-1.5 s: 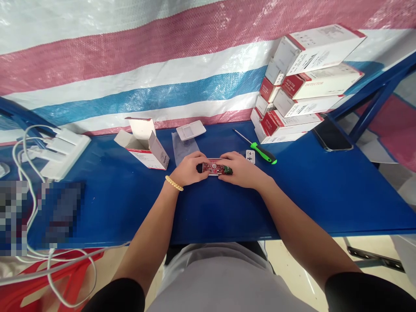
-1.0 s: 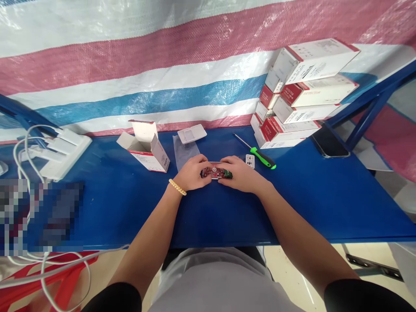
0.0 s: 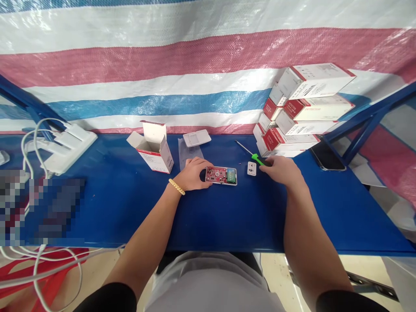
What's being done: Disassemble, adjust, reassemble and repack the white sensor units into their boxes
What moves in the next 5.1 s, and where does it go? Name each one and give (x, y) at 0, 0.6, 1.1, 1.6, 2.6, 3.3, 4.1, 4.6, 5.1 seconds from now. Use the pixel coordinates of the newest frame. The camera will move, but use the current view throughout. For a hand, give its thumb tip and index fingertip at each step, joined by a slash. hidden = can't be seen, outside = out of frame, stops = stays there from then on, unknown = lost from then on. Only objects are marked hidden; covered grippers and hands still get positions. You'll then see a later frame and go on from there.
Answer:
sensor base with red circuit board: (221, 176) (216, 167) (216, 168) (219, 167) (219, 168) (219, 167) (216, 171) (219, 171) (219, 172)
green and black screwdriver: (256, 159) (259, 163) (256, 164) (259, 164) (254, 158) (246, 153) (244, 128) (240, 130) (228, 136)
left hand: (213, 183)/(214, 168) (218, 181)/(211, 163) (218, 180)/(211, 160) (215, 169)/(215, 172) (215, 170)/(214, 172) (216, 171)/(212, 162) (212, 181)/(213, 161) (210, 180)/(213, 164) (210, 180)/(213, 165)
right hand: (262, 165)/(263, 165) (266, 158)/(270, 155) (262, 160)/(265, 156) (270, 157)/(272, 155) (260, 151)/(273, 144) (250, 147)/(269, 135) (244, 125)/(268, 91) (239, 126)/(256, 95) (226, 133)/(238, 108)

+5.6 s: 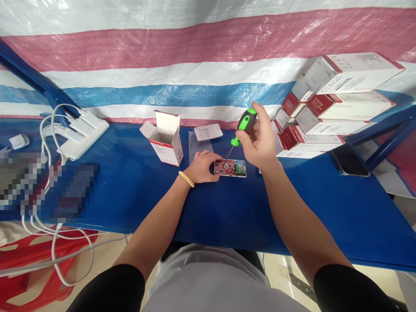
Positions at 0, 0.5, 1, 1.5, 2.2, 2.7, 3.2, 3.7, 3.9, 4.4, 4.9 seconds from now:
green and black screwdriver: (241, 133) (236, 136) (236, 141) (241, 143) (237, 143) stops

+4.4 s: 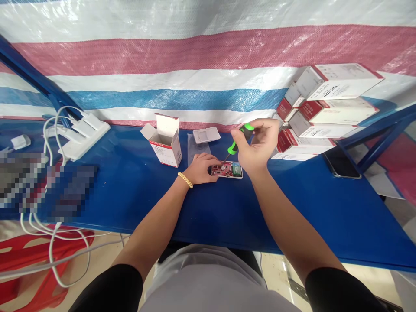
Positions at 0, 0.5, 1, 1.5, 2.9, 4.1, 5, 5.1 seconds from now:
green and black screwdriver: (235, 146) (232, 146) (229, 146) (225, 146) (303, 172) hidden hidden hidden
left hand: (218, 177)/(222, 165) (218, 177)/(222, 165) (218, 177)/(221, 165) (218, 177)/(220, 165) (219, 176)/(219, 157) (219, 171)/(219, 157) stops
right hand: (235, 133)/(247, 124) (232, 135)/(241, 122) (228, 139)/(237, 129) (226, 139)/(228, 127) (309, 171)/(344, 178) (217, 114)/(220, 121) (251, 163)/(248, 161) (250, 163)/(248, 163)

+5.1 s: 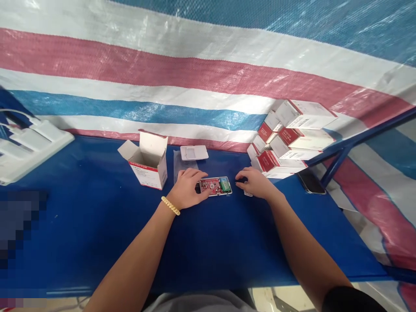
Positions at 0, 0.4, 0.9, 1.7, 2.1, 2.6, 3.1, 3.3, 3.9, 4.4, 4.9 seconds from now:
sensor base with red circuit board: (215, 186) (214, 186) (213, 186) (211, 183) (208, 182) (213, 176) (206, 178) (209, 177) (211, 179) (209, 182) (208, 184)
left hand: (210, 190)/(208, 176) (209, 195)/(208, 178) (207, 198)/(206, 176) (216, 129)/(214, 131) (210, 163)/(210, 160) (205, 178)/(202, 172) (206, 176)/(203, 166) (208, 177)/(206, 167) (208, 180)/(208, 169) (207, 182)/(207, 171) (207, 181)/(204, 171)
right hand: (237, 182)/(236, 181) (237, 179)/(236, 182) (236, 179)/(236, 181) (235, 179)/(233, 177) (215, 198)/(213, 168) (208, 190)/(214, 177) (205, 202)/(208, 176) (207, 199)/(209, 176) (207, 201)/(210, 177) (207, 202)/(209, 174) (209, 205)/(209, 174)

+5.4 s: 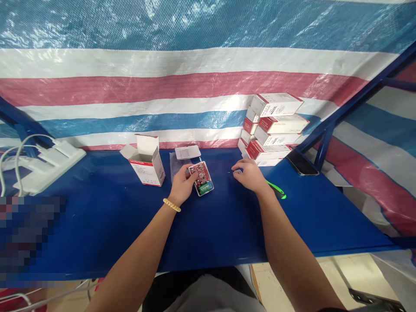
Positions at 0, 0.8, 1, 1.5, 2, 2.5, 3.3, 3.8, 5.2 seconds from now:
sensor base with red circuit board: (202, 179) (203, 181) (205, 184) (188, 179) (193, 172) (199, 179) (200, 178) (200, 179) (198, 157)
white sensor cover: (188, 152) (188, 152) (188, 152) (188, 152) (223, 160) (210, 167) (205, 171) (202, 173) (202, 153)
left hand: (200, 172)/(196, 167) (202, 174)/(197, 168) (204, 177)/(200, 171) (187, 168)/(187, 167) (188, 166)/(186, 164) (201, 171)/(200, 165) (204, 178)/(204, 168) (202, 175)/(201, 167) (201, 153)/(196, 148)
right hand: (235, 171)/(231, 170) (229, 167)/(226, 169) (231, 167)/(230, 168) (195, 160)/(193, 155) (233, 154)/(229, 155) (206, 178)/(214, 162) (205, 183)/(206, 167) (207, 182)/(204, 168) (205, 158)/(204, 150)

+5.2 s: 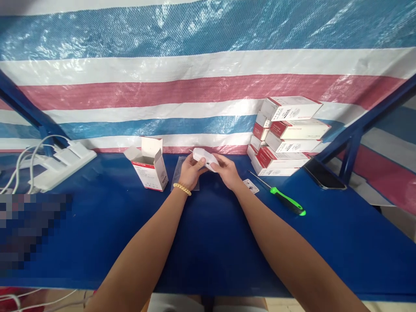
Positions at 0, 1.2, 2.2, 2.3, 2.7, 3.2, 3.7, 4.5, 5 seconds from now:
sensor base with red circuit board: (203, 162) (204, 163) (209, 165) (209, 164) (209, 164) (211, 169) (208, 163) (211, 170) (210, 167)
left hand: (206, 158)/(201, 153) (205, 156)/(195, 147) (215, 164)/(205, 146) (216, 164)/(206, 146) (216, 166)/(203, 145) (215, 165)/(201, 145) (215, 163)/(198, 145) (214, 162)/(198, 145) (213, 161)/(205, 148)

